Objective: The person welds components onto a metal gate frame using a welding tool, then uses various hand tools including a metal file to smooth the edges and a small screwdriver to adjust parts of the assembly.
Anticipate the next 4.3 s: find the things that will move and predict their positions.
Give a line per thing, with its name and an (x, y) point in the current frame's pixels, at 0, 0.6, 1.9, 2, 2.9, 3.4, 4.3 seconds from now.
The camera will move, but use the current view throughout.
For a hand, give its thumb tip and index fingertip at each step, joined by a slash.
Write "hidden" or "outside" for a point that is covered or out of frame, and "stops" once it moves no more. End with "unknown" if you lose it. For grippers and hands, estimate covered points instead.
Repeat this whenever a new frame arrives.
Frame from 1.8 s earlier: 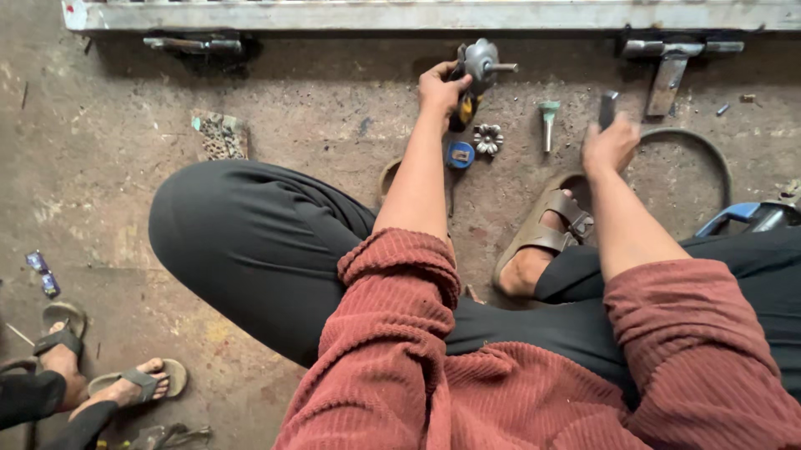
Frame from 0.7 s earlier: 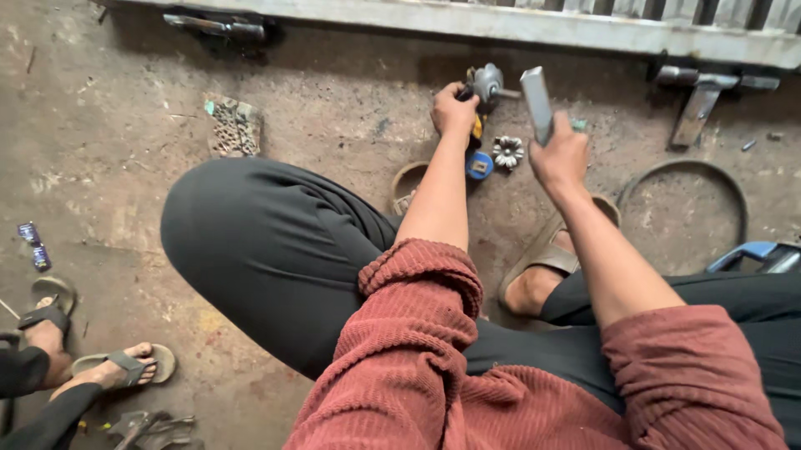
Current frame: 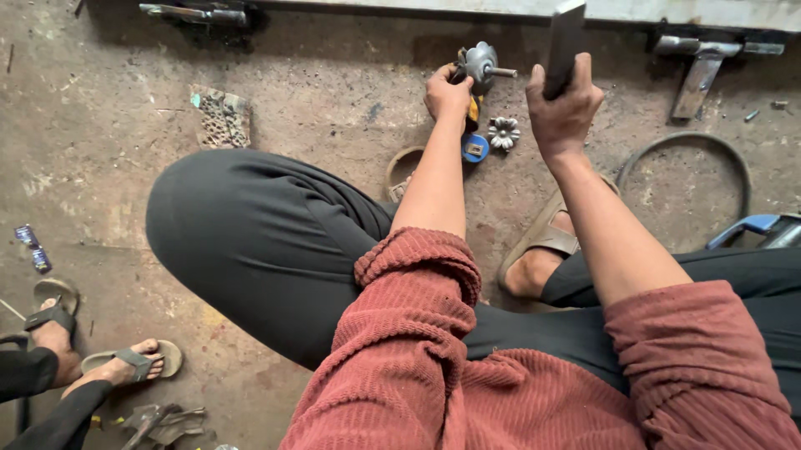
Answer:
gray scalloped metal cap with stem: (482, 66) (533, 16) (470, 69) (471, 66) (480, 57) (484, 52) outside
flat steel bar: (564, 50) (538, 129) (508, 82) (507, 92) (517, 78) (532, 111) (539, 121)
black and yellow work glove: (472, 110) (509, 71) (462, 114) (462, 112) (469, 105) (469, 102) outside
left hand: (472, 79)/(460, 70) (504, 39)/(505, 25) (462, 82)/(450, 73) (462, 82)/(451, 73) (469, 73)/(457, 65) (475, 61)/(467, 47) outside
right hand: (536, 78)/(560, 80) (530, 157)/(550, 152) (508, 115)/(531, 99) (504, 121)/(527, 105) (525, 105)/(546, 89) (516, 141)/(540, 126) (537, 155)/(551, 145)

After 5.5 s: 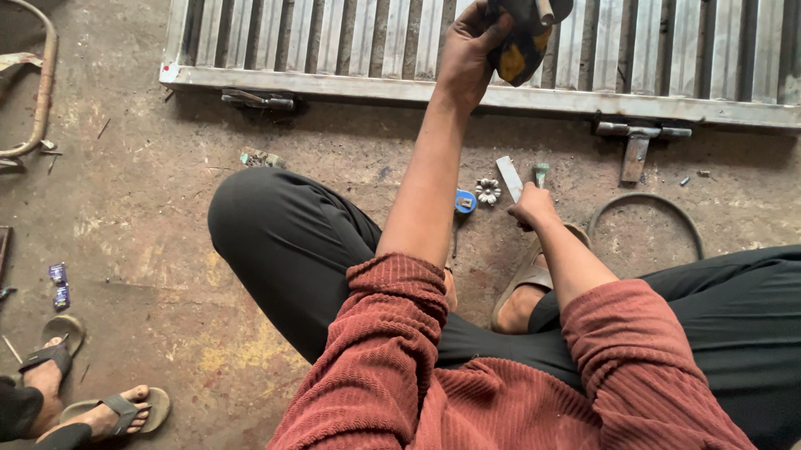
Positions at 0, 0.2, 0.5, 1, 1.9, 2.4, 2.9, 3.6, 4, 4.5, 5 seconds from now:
gray scalloped metal cap with stem: (538, 8) (538, 11) (533, 24) (455, 142) (455, 144) (455, 147) (457, 147) hidden hidden (463, 146) (439, 158)
flat steel bar: (511, 180) (510, 181) (512, 183) (510, 129) (505, 132) (492, 138) (512, 156) (507, 190) (508, 185) (517, 179) (504, 185)
black and yellow work glove: (518, 54) (517, 55) (507, 68) (448, 177) (450, 177) (450, 178) (454, 179) (514, 68) (512, 70) (461, 175) (395, 140)
left hand: (503, 20)/(505, 4) (503, 21)/(503, 6) (499, 37)/(498, 25) (450, 151)/(440, 143) (447, 155)/(437, 148) (448, 157)/(439, 150) (451, 153)/(445, 149) (502, 38)/(504, 25) (494, 41)/(496, 26) (463, 147)/(456, 144) (384, 136)/(384, 139)
right hand: (511, 209)/(523, 199) (511, 209)/(523, 198) (513, 209)/(525, 200) (505, 159)/(521, 147) (499, 157)/(517, 149) (490, 161)/(507, 151) (506, 190)/(525, 176) (509, 217)/(523, 206) (510, 214)/(523, 205) (519, 208)/(533, 198) (500, 214)/(517, 202)

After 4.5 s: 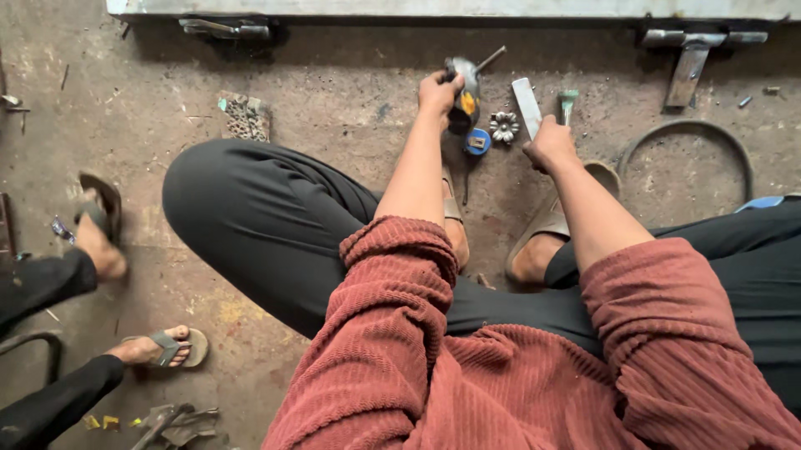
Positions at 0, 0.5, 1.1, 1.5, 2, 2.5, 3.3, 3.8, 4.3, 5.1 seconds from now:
gray scalloped metal cap with stem: (464, 74) (437, 90) (437, 90) (437, 90) (437, 90) (437, 90) (437, 90) (437, 90) (437, 90) (425, 94)
flat steel bar: (528, 109) (514, 116) (513, 88) (499, 92) (497, 89) (501, 86) (493, 85) (493, 86) (483, 74) (477, 85)
black and yellow work glove: (464, 108) (385, 72) (352, 76) (348, 62) (358, 64) (357, 62) (360, 64) (356, 76) (369, 110) (419, 88)
left hand: (465, 73)/(457, 69) (372, 68)/(372, 71) (339, 26)/(339, 24) (333, 27)/(337, 12) (345, 30)/(348, 20) (344, 23)/(348, 16) (346, 28)/(350, 25) (351, 51)/(349, 39) (378, 89)/(379, 75) (430, 67)/(411, 56)
right hand: (529, 144)/(546, 131) (509, 150)/(529, 135) (520, 107)/(528, 91) (507, 117)/(511, 89) (498, 105)/(506, 86) (506, 101)/(510, 85) (501, 100)/(503, 79) (503, 99)/(502, 79) (500, 97)/(502, 75) (606, 6)/outside

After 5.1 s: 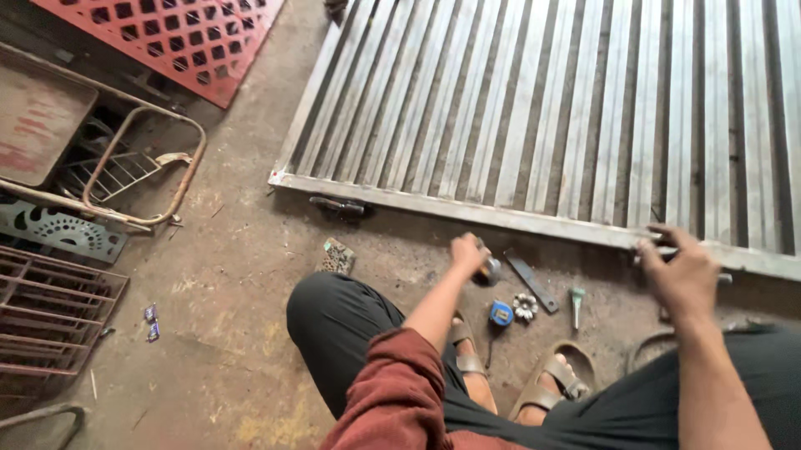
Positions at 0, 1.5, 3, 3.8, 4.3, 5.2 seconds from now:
gray scalloped metal cap with stem: (488, 271) hidden (513, 212) stops
black and yellow work glove: (483, 265) (486, 191) (473, 290) (553, 314) (563, 280) (539, 285)
left hand: (494, 252)/(480, 241) (510, 209)/(514, 209) (474, 284)/(474, 278) (549, 314)/(558, 299) (557, 276)/(554, 257) (535, 249)/(555, 266)
right hand: (643, 244)/(657, 229) (607, 255)/(622, 233) outside unknown

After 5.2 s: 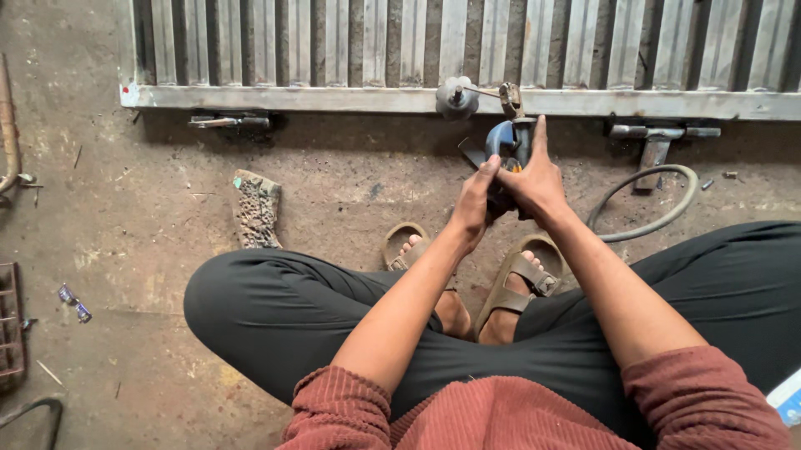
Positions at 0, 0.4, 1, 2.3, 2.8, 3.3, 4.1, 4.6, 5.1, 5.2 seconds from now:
black and yellow work glove: (498, 200) (497, 199) (498, 201) (496, 205) (496, 206) (496, 207) (496, 217) (496, 230) (495, 240) (496, 239)
blue welding electrode holder with cable: (511, 141) (507, 140) (507, 143) (506, 147) (507, 147) (504, 148) (495, 155) (490, 157) (485, 171) (484, 169)
left hand: (491, 158)/(515, 173) (487, 159)/(510, 169) (487, 162)/(515, 177) (489, 166)/(510, 177) (488, 167)/(511, 176) (487, 167)/(512, 177) (471, 170)/(506, 184) (470, 180)/(504, 198) (474, 188)/(498, 207) (475, 190)/(499, 208)
right hand: (494, 166)/(550, 114) (489, 167)/(543, 114) (490, 168)/(542, 116) (488, 171)/(540, 118) (488, 172)/(540, 120) (490, 173)/(538, 125) (476, 185)/(529, 121) (471, 191)/(516, 123) (471, 197)/(494, 134) (472, 196)/(492, 134)

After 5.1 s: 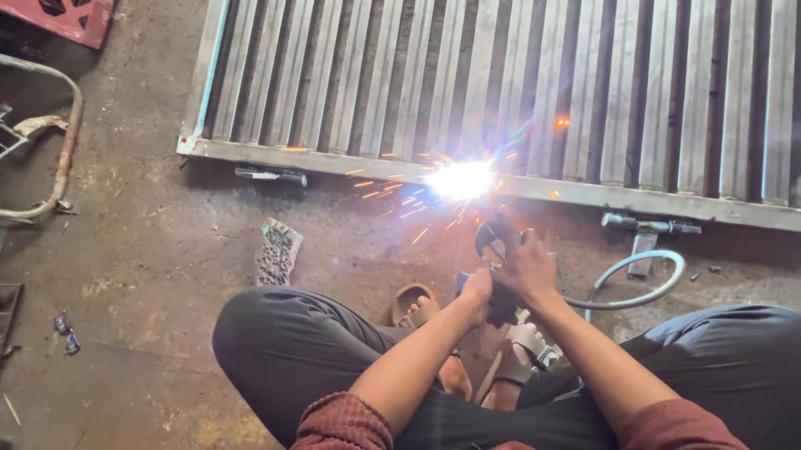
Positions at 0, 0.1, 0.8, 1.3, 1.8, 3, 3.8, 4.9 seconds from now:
black and yellow work glove: (501, 306) (501, 306) (499, 307) (499, 305) (501, 304) (511, 308) (510, 311) (494, 291)
left hand: (482, 255)/(504, 275) (483, 256)/(505, 276) (484, 259)/(506, 279) (483, 257)/(507, 283) (488, 252)/(504, 269) (501, 258)/(516, 279) (498, 264)/(518, 276) (473, 260)/(498, 261)
right hand: (483, 261)/(507, 207) (484, 260)/(505, 206) (491, 262)/(503, 218) (491, 262)/(498, 220) (489, 259)/(494, 208) (507, 256)/(493, 207) (505, 260)/(493, 211) (485, 243)/(508, 202)

